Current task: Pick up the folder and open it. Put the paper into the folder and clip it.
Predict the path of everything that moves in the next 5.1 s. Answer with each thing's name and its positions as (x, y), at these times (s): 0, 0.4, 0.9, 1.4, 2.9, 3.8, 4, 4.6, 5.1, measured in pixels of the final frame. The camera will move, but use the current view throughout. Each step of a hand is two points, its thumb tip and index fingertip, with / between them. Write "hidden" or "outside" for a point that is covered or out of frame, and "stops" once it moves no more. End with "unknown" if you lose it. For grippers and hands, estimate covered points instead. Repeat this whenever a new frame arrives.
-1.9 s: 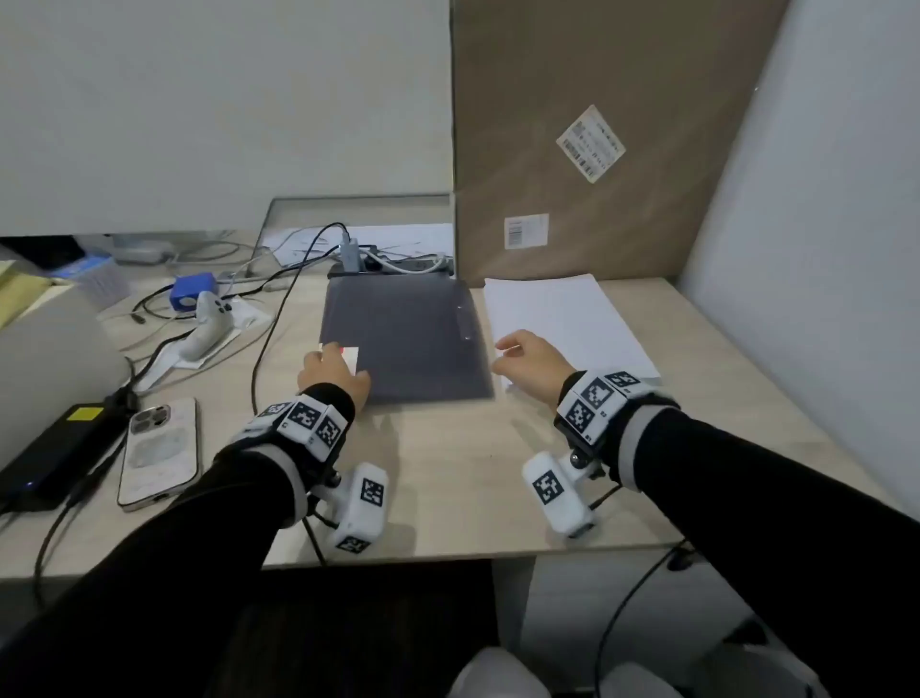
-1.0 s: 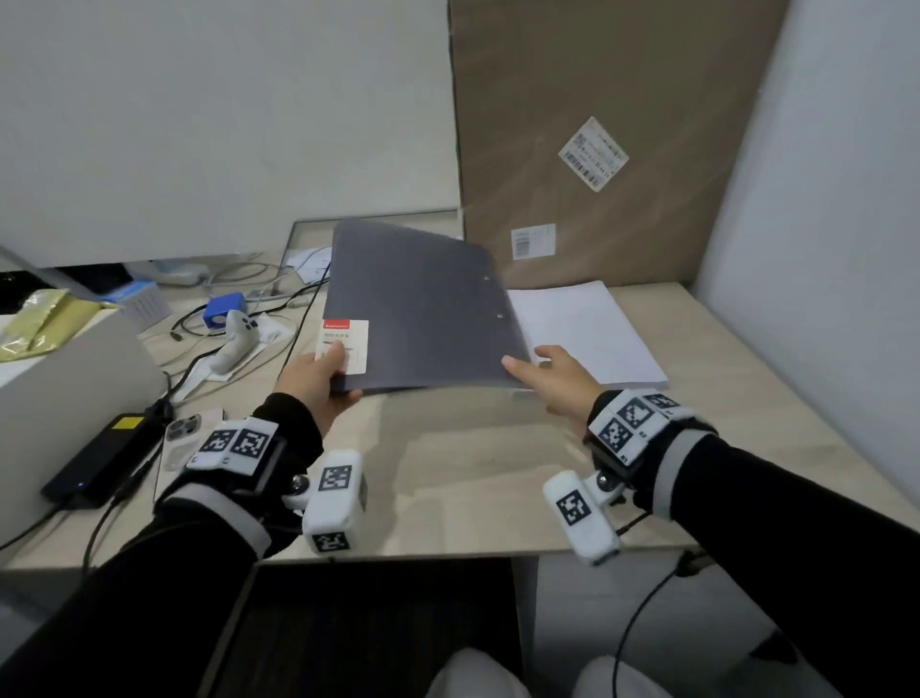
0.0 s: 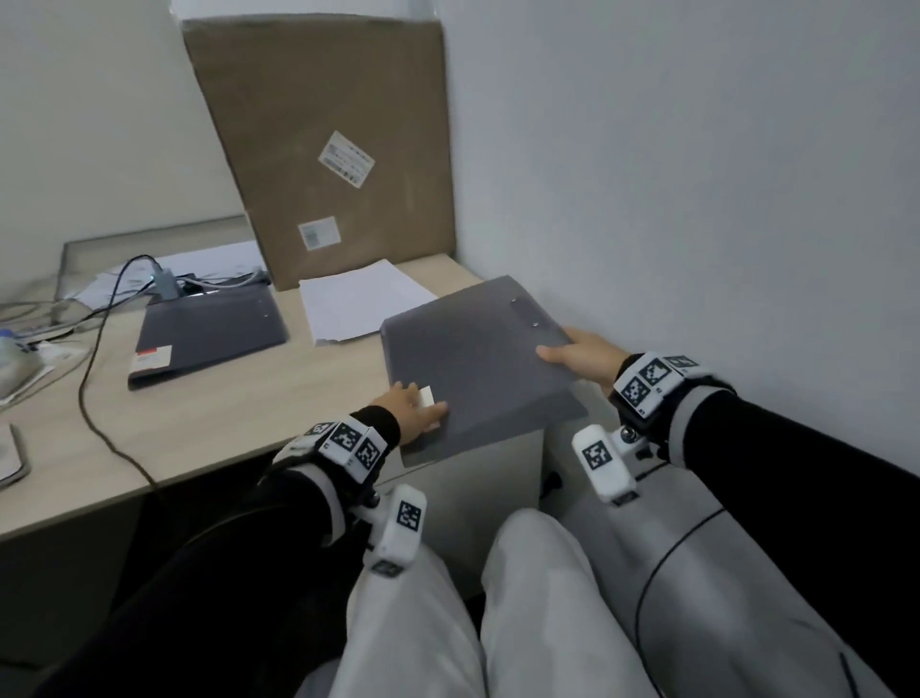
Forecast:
gray plastic folder: (479, 363) (439, 370) (366, 400) (386, 407) (429, 412) (404, 462) (404, 463) (404, 462) (404, 431)
left hand: (444, 405)/(417, 393) (389, 250)/(420, 283) (217, 415)/(240, 414) (219, 438)/(210, 434) (272, 383)/(258, 367) (394, 387)/(381, 359) (394, 386)/(381, 359) (392, 386)/(379, 359) (385, 356)/(371, 347)
right hand: (536, 351)/(531, 341) (455, 212)/(410, 243) (291, 383)/(308, 355) (303, 408)/(333, 358) (411, 391)/(428, 351) (406, 360)/(403, 333) (404, 362)/(401, 338) (475, 316)/(484, 330) (442, 306)/(443, 296)

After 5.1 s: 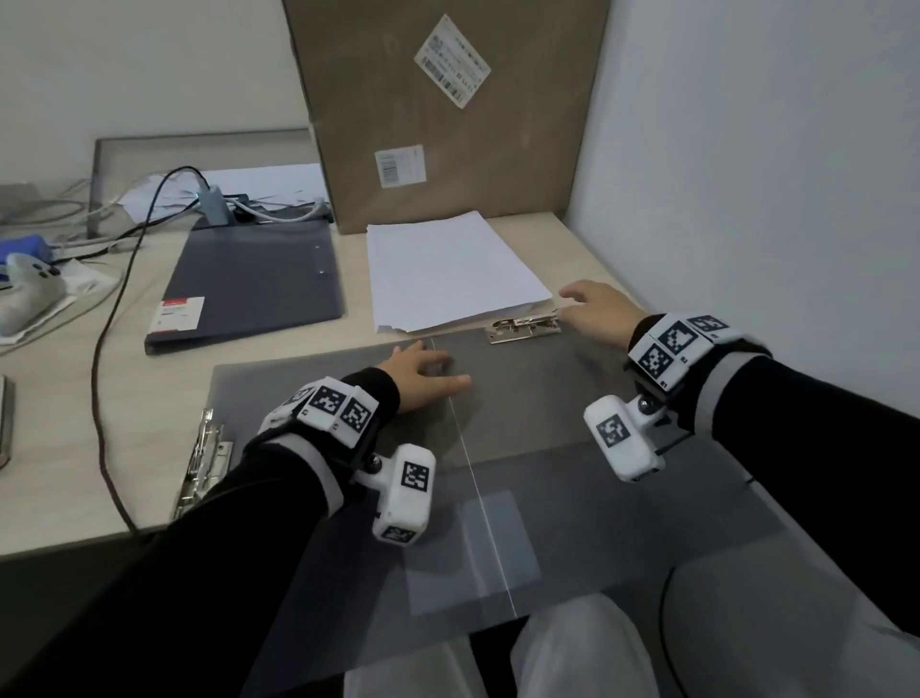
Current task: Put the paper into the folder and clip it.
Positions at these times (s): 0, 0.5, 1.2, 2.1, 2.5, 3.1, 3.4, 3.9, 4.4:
gray plastic folder: (471, 458) (462, 451) (462, 451) (462, 451) (491, 477) (521, 420) (543, 421) (550, 431) (548, 436)
white paper sheets: (450, 269) (446, 263) (441, 264) (382, 226) (387, 366) (369, 433) (405, 419) (404, 435) (395, 448)
left hand: (469, 379)/(449, 351) (416, 284)/(384, 270) (399, 276)/(384, 280) (348, 313)/(342, 306) (225, 389)/(214, 369) (235, 468)/(247, 434) (279, 455)/(295, 426) (276, 475)/(319, 462) (311, 488)/(323, 424)
right hand: (559, 313)/(559, 293) (498, 278)/(517, 275) (484, 299)/(518, 277) (444, 301)/(445, 297) (470, 400)/(461, 398) (473, 462)/(462, 470) (510, 456)/(501, 458) (513, 464)/(509, 483) (498, 474)/(491, 490)

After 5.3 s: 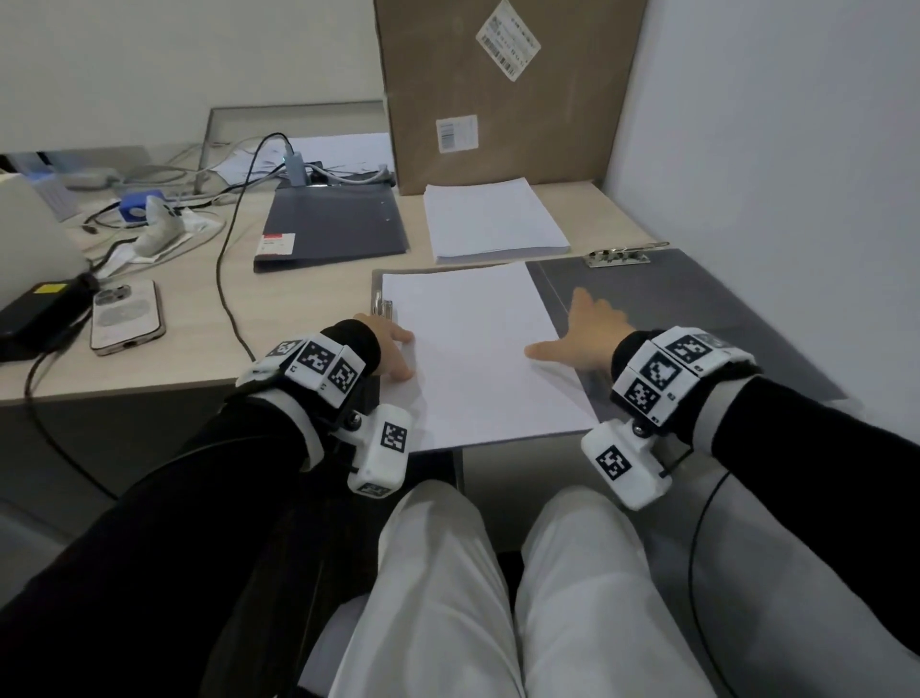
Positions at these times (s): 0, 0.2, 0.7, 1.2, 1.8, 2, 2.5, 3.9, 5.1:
white paper sheets: (477, 350) (477, 352) (478, 355) (475, 355) (480, 355) (478, 353) (474, 385) stops
left hand: (409, 368)/(408, 329) (411, 370)/(407, 332) (405, 325)/(388, 295) (383, 313)/(382, 317) (383, 368)/(355, 308) (394, 357)/(361, 320) (422, 231)/(430, 228) (452, 210)/(435, 208) (443, 259)/(435, 260)
right hand: (526, 347)/(578, 296) (471, 361)/(492, 280) (430, 389)/(443, 310) (426, 389)/(443, 310) (427, 386)/(445, 310) (433, 339)/(455, 309) (541, 237)/(551, 248) (522, 234)/(555, 225) (551, 255)/(547, 256)

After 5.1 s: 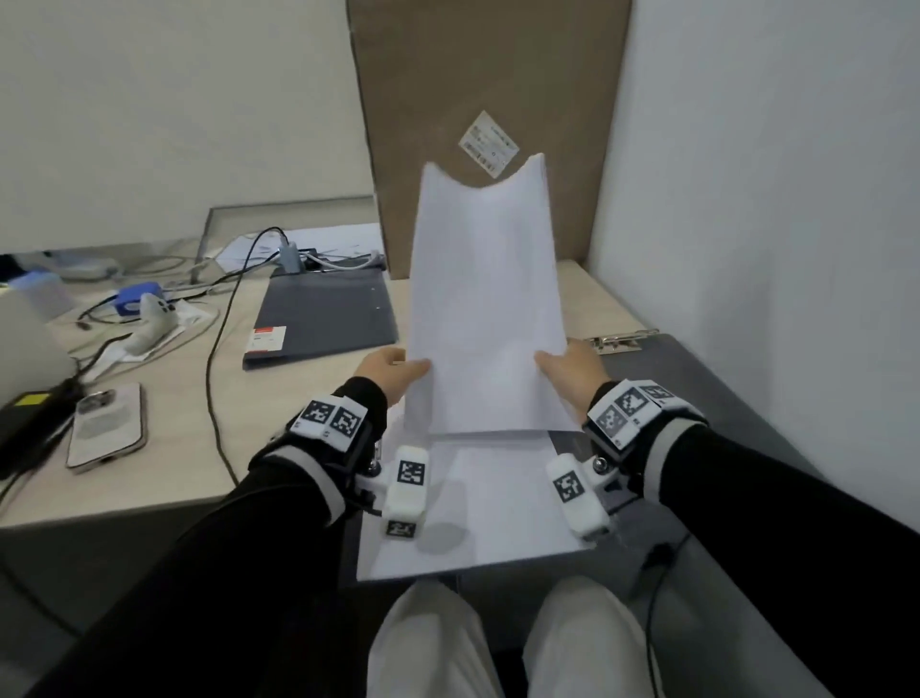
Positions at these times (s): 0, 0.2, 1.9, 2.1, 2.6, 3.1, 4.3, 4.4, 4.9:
gray plastic folder: (578, 439) (576, 453) (449, 445) stops
white paper sheets: (486, 305) (531, 385) (555, 452) (557, 443) (553, 438) (570, 462) (568, 442) (567, 439) (559, 451)
left hand: (430, 363)/(422, 360) (422, 420)/(418, 405) (454, 422)/(442, 427) (473, 418)/(461, 419) (488, 413)/(461, 397) (529, 525)/(495, 430) (531, 373)/(512, 342) (540, 351)/(525, 329) (551, 343)/(565, 324)
right hand: (538, 355)/(534, 354) (601, 415)/(603, 421) (633, 448)/(640, 443) (634, 437)/(644, 435) (620, 413)/(630, 397) (657, 432)/(663, 407) (556, 397)/(577, 346) (548, 389)/(578, 341) (547, 403)/(576, 349)

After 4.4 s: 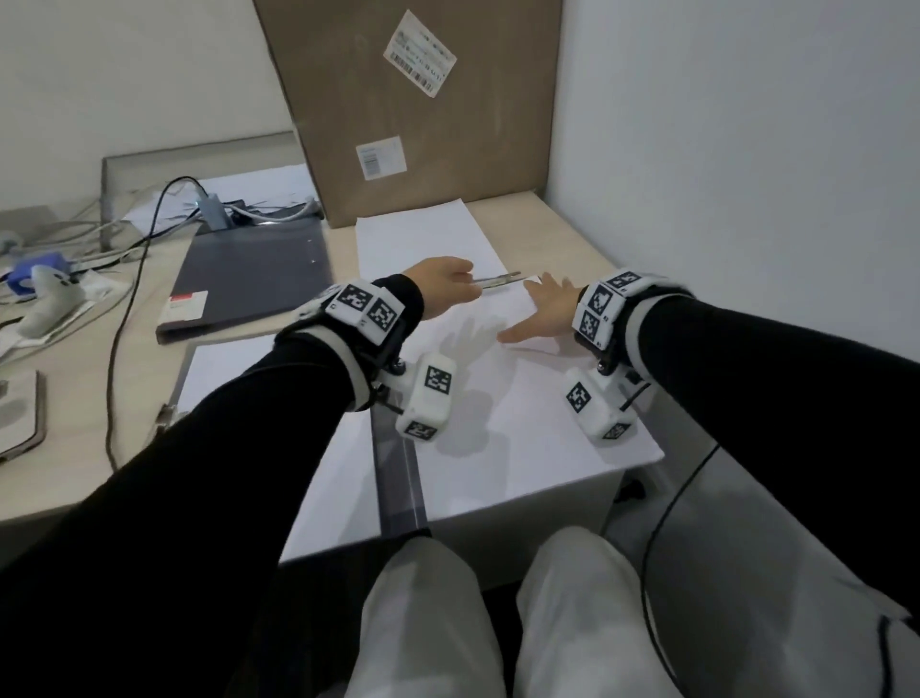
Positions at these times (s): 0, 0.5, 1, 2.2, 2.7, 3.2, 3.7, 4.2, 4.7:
white paper sheets: (295, 446) (295, 446) (295, 446) (295, 446) (295, 446) (295, 446) (295, 446) (262, 447) (245, 447)
left hand: (481, 293)/(467, 270) (501, 284)/(517, 262) (477, 238)/(495, 236) (435, 315)/(439, 277) (438, 304)/(425, 298) (439, 297)/(430, 290) (388, 287)/(361, 267) (177, 445)/(137, 425) (101, 410)/(93, 422)
right hand: (496, 335)/(529, 279) (498, 350)/(530, 289) (493, 352)/(529, 291) (494, 348)/(532, 291) (495, 352)/(530, 291) (495, 349)/(533, 291) (513, 306)/(549, 273) (355, 400)/(378, 344) (323, 408)/(367, 386)

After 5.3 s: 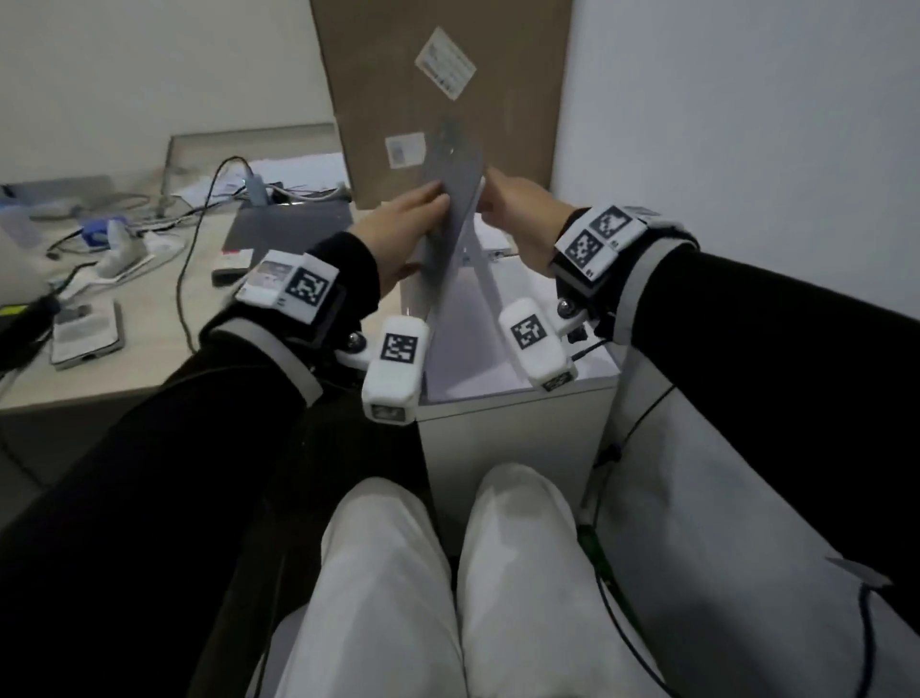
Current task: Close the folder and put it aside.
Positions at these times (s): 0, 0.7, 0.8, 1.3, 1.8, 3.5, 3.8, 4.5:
gray plastic folder: (448, 288) (489, 283) (471, 273) (475, 278) (503, 312) (511, 206) (507, 201) (537, 201)
white paper sheets: (503, 334) (503, 334) (503, 334) (492, 336) (551, 356) (506, 275) (499, 275) hidden
left hand: (452, 196)/(449, 179) (442, 279)/(438, 315) (427, 277)/(425, 301) (423, 305)/(431, 332) (439, 327)/(441, 335) (477, 229)/(477, 243) (470, 229)/(469, 241) (522, 248)/(488, 217)
right hand: (461, 146)/(442, 193) (515, 227)/(520, 223) (479, 210)/(474, 203) (541, 234)/(530, 214) (573, 328)/(581, 339) (565, 233)/(562, 231) (561, 229)/(565, 234) (596, 222)/(603, 228)

